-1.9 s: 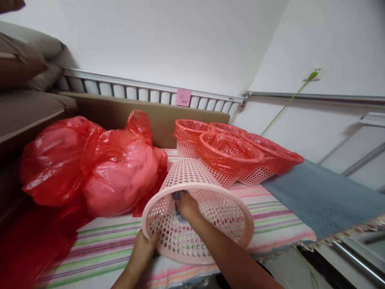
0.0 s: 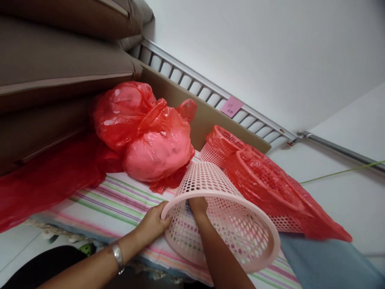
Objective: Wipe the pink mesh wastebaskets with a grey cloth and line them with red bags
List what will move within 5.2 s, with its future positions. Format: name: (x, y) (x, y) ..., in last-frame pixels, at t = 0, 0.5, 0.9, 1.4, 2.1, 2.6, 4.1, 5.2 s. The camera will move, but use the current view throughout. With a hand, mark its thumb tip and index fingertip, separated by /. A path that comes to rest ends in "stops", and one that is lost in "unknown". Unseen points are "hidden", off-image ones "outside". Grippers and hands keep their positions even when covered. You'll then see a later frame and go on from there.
pink mesh wastebasket: (214, 215) (216, 220) (218, 224) (214, 219) (219, 227) (218, 224) (217, 227) (220, 234)
grey cloth: (188, 206) (180, 218) (183, 217) (185, 208) (187, 212) (185, 219) (176, 247) (177, 253)
left hand: (171, 222)/(176, 213) (172, 218)/(175, 220) (167, 219)/(172, 222) (170, 222)/(173, 223) (169, 220)/(173, 226) (171, 232)/(177, 230) (170, 223)/(174, 226) (173, 237)/(177, 237)
right hand: (191, 192)/(193, 190) (183, 221)/(186, 210) (186, 209)/(189, 201) (189, 195)/(190, 192) (190, 199)/(193, 195) (188, 209)/(191, 203) (180, 258)/(181, 235) (180, 261)/(182, 238)

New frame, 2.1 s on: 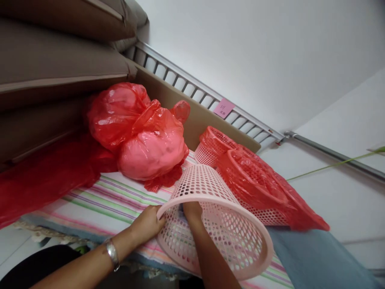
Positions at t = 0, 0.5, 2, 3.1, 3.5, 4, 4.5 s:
pink mesh wastebasket: (211, 220) (210, 218) (209, 220) (212, 227) (206, 215) (201, 210) (204, 216)
grey cloth: (181, 210) (179, 216) (171, 243) (172, 248) (174, 216) (176, 209) (170, 229)
left hand: (163, 217)/(167, 221) (165, 228)/(171, 226) (164, 219)/(168, 222) (167, 232)/(171, 232) (159, 221)/(164, 220) (162, 222)/(161, 227) (161, 224)/(165, 225)
right hand: (184, 197)/(187, 193) (182, 206)/(185, 200) (175, 252)/(175, 231) (174, 256)/(176, 234) (180, 200)/(180, 198) (179, 196)/(181, 192) (174, 233)/(176, 217)

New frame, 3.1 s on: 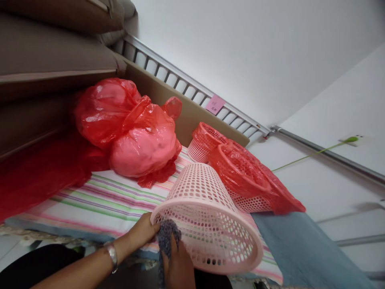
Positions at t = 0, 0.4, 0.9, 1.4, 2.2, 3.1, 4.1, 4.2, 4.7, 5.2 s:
pink mesh wastebasket: (203, 217) (198, 206) (193, 202) (196, 206) (195, 202) (198, 205) (197, 205) (198, 207) stops
grey cloth: (167, 239) (168, 209) (170, 203) (164, 222) (170, 212) (174, 202) (175, 200) (174, 202) (168, 229) (176, 201)
left hand: (161, 224)/(165, 224) (153, 214)/(158, 214) (157, 215)/(156, 220) (155, 217)/(160, 218) (162, 219)/(160, 224) (162, 218)/(162, 221) (160, 219)/(161, 218) (160, 221)/(160, 222) (164, 219)/(162, 226) (161, 215)/(160, 218)
right hand: (169, 246)/(171, 226) (174, 194)/(174, 192) (173, 190)/(175, 187) (168, 225)/(170, 210) (173, 213)/(174, 202) (177, 189)/(178, 187) (179, 186)/(179, 183) (178, 188)/(179, 186) (171, 235)/(173, 218) (180, 187)/(181, 185)

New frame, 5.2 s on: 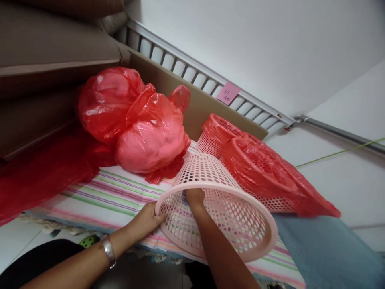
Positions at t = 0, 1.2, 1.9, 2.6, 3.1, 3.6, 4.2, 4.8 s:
pink mesh wastebasket: (212, 207) (211, 209) (213, 214) (210, 211) (215, 215) (211, 211) (216, 218) (213, 214)
grey cloth: (185, 197) (184, 196) (180, 207) (182, 200) (183, 198) (184, 197) (181, 212) (184, 202)
left hand: (168, 213)/(168, 216) (170, 213)/(169, 215) (168, 210)/(169, 214) (170, 215)/(167, 222) (167, 214)/(170, 216) (169, 222)/(167, 224) (168, 217)/(170, 220) (172, 224)/(169, 231)
right hand: (189, 183)/(190, 181) (189, 183)/(190, 183) (183, 208)/(187, 198) (184, 203)/(187, 195) unknown

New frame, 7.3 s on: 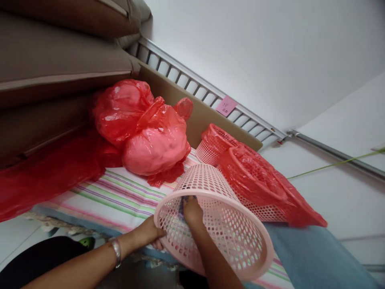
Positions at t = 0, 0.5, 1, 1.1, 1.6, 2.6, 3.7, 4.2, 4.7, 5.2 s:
pink mesh wastebasket: (210, 220) (213, 226) (209, 218) (211, 220) (215, 224) (211, 224) (209, 219) (215, 222) (213, 220) (216, 225)
grey cloth: (182, 206) (176, 220) (184, 204) (185, 207) (176, 228) (170, 242) (175, 220) (184, 207) (185, 204) (175, 230)
left hand: (167, 234)/(168, 232) (169, 224)/(169, 227) (166, 231)/(167, 230) (167, 235)/(167, 235) (170, 239)/(169, 239) (171, 213)/(167, 224) (171, 215)/(165, 231) (173, 213)/(172, 219) (174, 230)/(168, 239) (174, 231)/(168, 237)
right hand: (186, 199)/(188, 196) (180, 222)/(184, 209) (191, 191)/(190, 191) (189, 194)/(190, 193) (179, 229)/(183, 216) (172, 243)/(176, 224) (178, 222)/(183, 210) (187, 200)/(190, 197) (190, 193)/(192, 194) (177, 234)/(182, 219)

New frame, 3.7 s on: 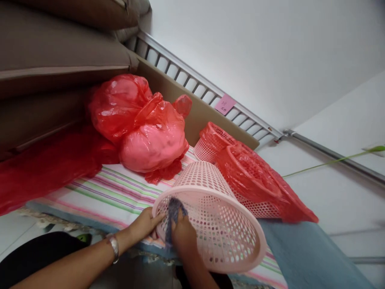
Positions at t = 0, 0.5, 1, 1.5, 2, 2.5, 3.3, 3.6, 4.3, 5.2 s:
pink mesh wastebasket: (206, 215) (212, 218) (210, 216) (213, 221) (210, 214) (205, 214) (211, 239) (226, 252) outside (219, 258)
grey cloth: (173, 216) (182, 203) (183, 200) (172, 226) (174, 215) (176, 206) (165, 244) (169, 258) outside (201, 244)
left hand: (169, 211)/(163, 227) (171, 209)/(169, 216) (171, 226)/(166, 234) (171, 227)/(166, 233) (166, 216)/(163, 217) (161, 226)/(160, 225) outside/(165, 269) outside outside (171, 271)/(159, 241)
right hand: (175, 218)/(180, 207) (185, 197)/(188, 194) (188, 190)/(189, 191) (175, 230)/(180, 216) (188, 187)/(188, 187) (178, 207)/(182, 199) (173, 253)/(171, 232) (175, 265)/(172, 240) outside/(174, 276) (207, 246)/(205, 224)

